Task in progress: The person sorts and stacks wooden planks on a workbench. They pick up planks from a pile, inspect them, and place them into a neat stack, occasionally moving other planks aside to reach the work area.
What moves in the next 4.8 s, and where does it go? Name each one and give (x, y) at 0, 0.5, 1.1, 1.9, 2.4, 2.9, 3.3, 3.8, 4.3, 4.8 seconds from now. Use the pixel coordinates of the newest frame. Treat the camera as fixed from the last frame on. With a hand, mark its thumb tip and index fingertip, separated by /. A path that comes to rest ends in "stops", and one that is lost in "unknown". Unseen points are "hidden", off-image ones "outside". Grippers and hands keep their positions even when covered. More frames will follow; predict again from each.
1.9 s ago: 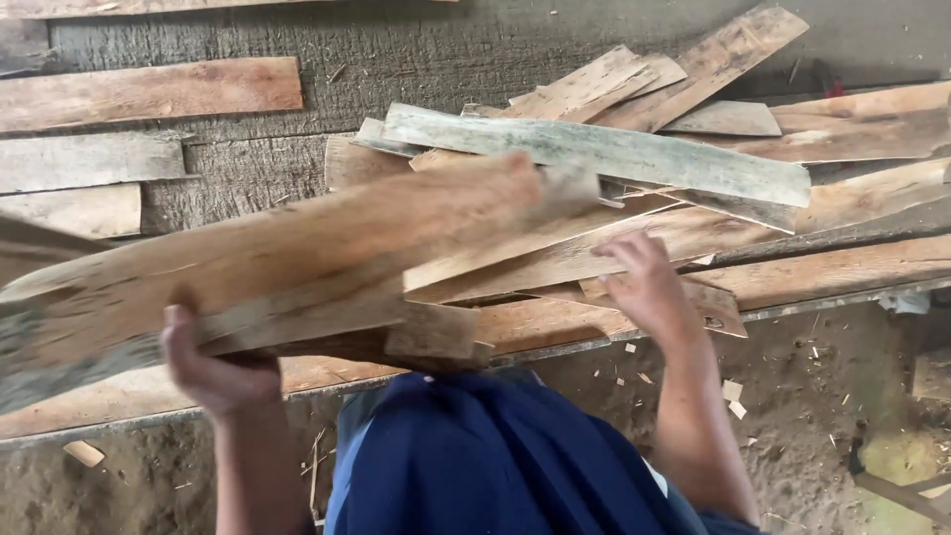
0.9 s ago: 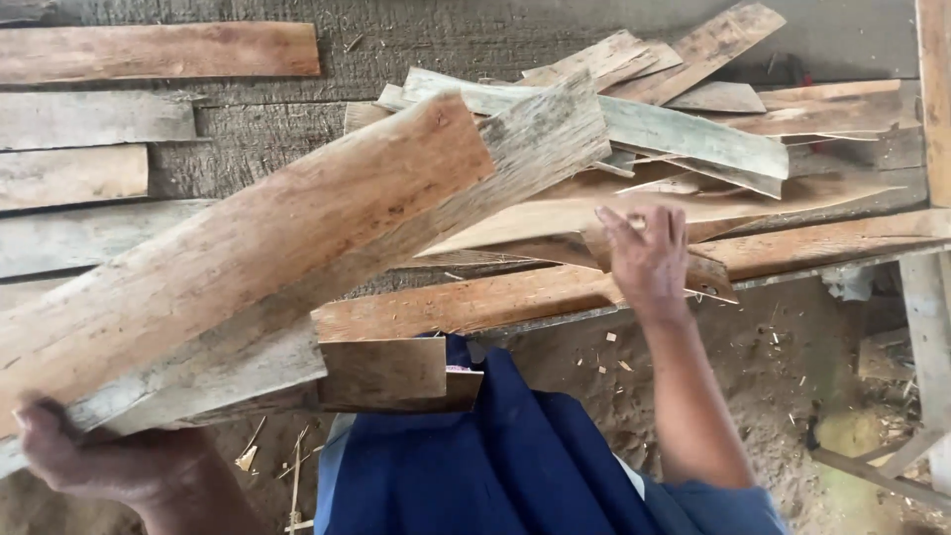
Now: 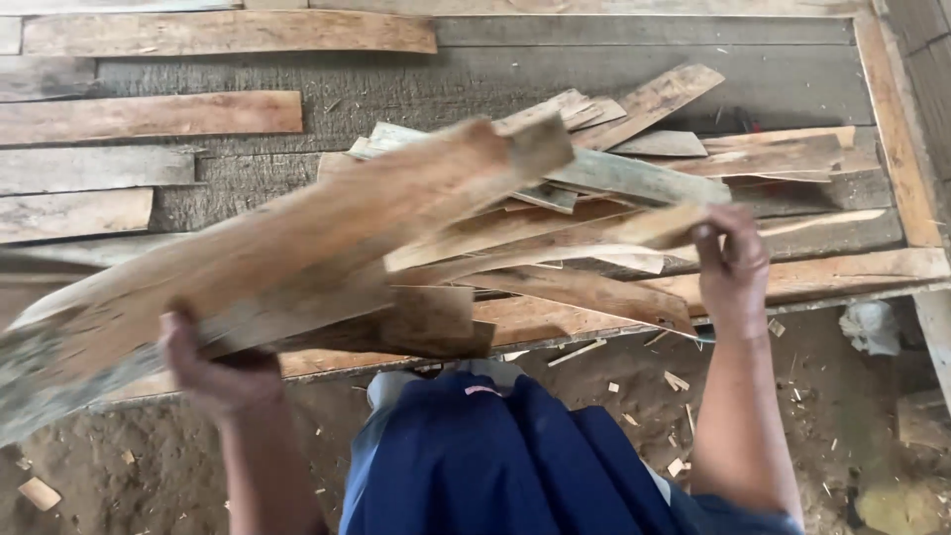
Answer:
bundle of thin wooden planks: (275, 267) (303, 278) (277, 302) (240, 311) (286, 269) (316, 231) (393, 194) (439, 208) (450, 220) (451, 230)
tan-brown wooden plank: (535, 242) (456, 285) (277, 266) (230, 299) (281, 252) (328, 209) (445, 193) (485, 203) (496, 214) (497, 222)
long pale plank with knots: (773, 227) (773, 227) (632, 284) (630, 226) (595, 218) (600, 223) (658, 201) stops
left hand: (180, 317)/(190, 296) (336, 299)/(354, 288) (151, 310)/(171, 289) (100, 380)/(115, 357) (159, 298)/(164, 287) (199, 237)/(206, 218) (352, 170)/(364, 175) (406, 176)/(411, 188) (419, 185)/(418, 197) (413, 194)/(413, 203)
right hand: (696, 229)/(698, 213) (377, 280)/(362, 249) (535, 324)/(539, 290) (543, 231)/(550, 169) (579, 298)/(549, 316) (646, 255)/(642, 252) (573, 310)/(569, 325) (565, 271)/(558, 266) (569, 252)/(555, 251) (577, 235)/(556, 241)

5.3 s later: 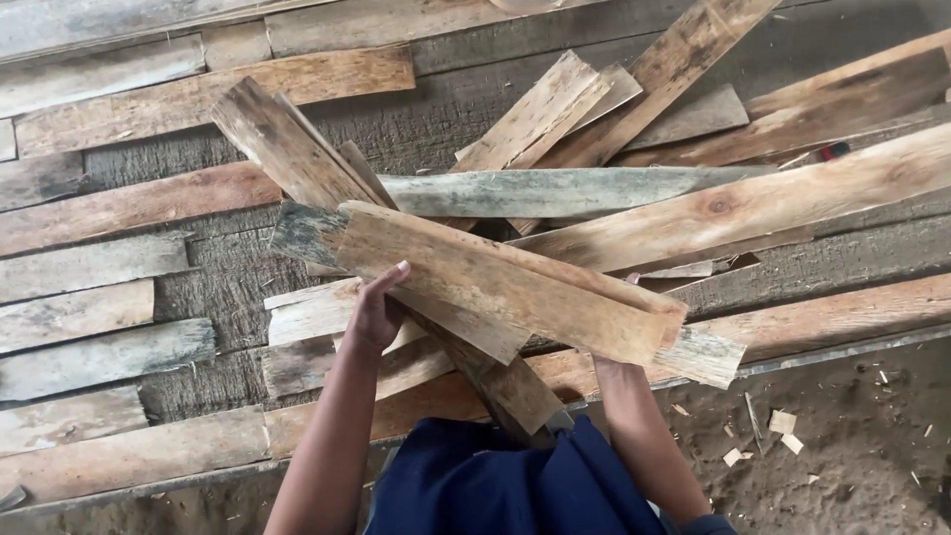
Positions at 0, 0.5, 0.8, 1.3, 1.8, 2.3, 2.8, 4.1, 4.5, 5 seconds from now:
bundle of thin wooden planks: (446, 297) (434, 297) (499, 289) (683, 215) (358, 353) (234, 404) (264, 392) (223, 313) (229, 326) (231, 329)
tan-brown wooden plank: (498, 287) (493, 281) (559, 285) (751, 233) (393, 340) (275, 372) (297, 386) (268, 282) (252, 308) (182, 214)
long pale plank with knots: (684, 220) (684, 220) (779, 237) (881, 150) (737, 88) stops
short white plank: (315, 312) (315, 312) (315, 312) (315, 312) (315, 312) (356, 242) (380, 194) (296, 230) stops
gray-green plank: (565, 190) (565, 190) (663, 185) (882, 121) (896, 128) hidden hidden hidden hidden hidden
pile of loose wooden planks: (609, 146) (609, 146) (693, 141) (886, 199) (739, 174) stops
left hand: (408, 270)/(404, 262) (424, 279)/(419, 270) (463, 295)/(482, 254) (635, 207)/(638, 172) (277, 384)/(274, 364) (148, 467)/(142, 439) (147, 449)/(141, 412) (185, 318)/(187, 319) (186, 342)/(220, 323) (188, 336)/(206, 325)
right hand: (606, 279)/(578, 290) (618, 272)/(584, 293) (697, 282)/(649, 306) (874, 278)/(801, 316) (809, 288)/(791, 303) (487, 287)/(507, 272) (483, 226)/(463, 170) (438, 314)/(419, 294) (375, 324)/(317, 262) (319, 241)/(269, 182)

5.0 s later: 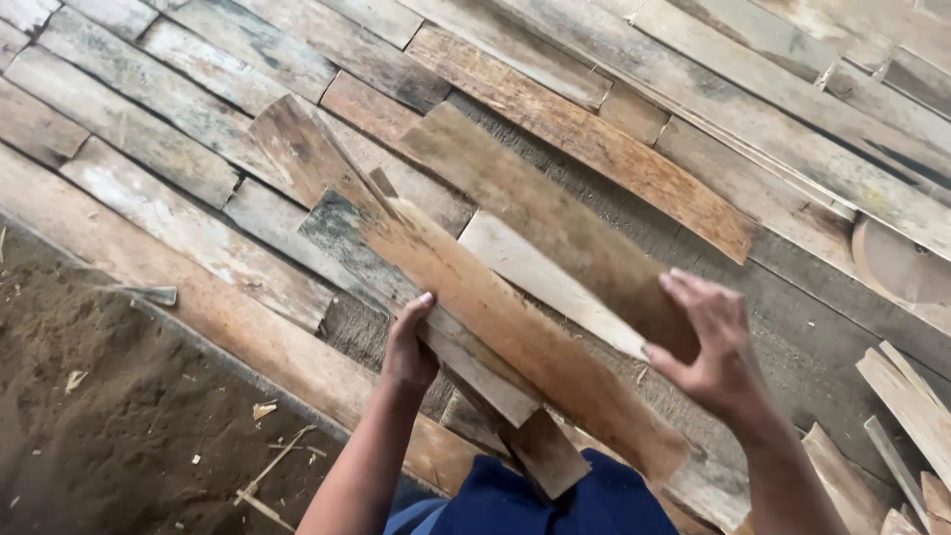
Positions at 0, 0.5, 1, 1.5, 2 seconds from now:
bundle of thin wooden planks: (461, 320) (459, 295) (459, 289) stops
tan-brown wooden plank: (550, 230) (543, 169) (532, 164) stops
left hand: (432, 299)/(439, 294) (444, 297)/(442, 310) (452, 299)/(452, 306) stops
right hand: (648, 353)/(661, 282) (615, 244)/(630, 187) (609, 241)/(619, 187) (608, 238)/(618, 183) (614, 236)/(627, 182)

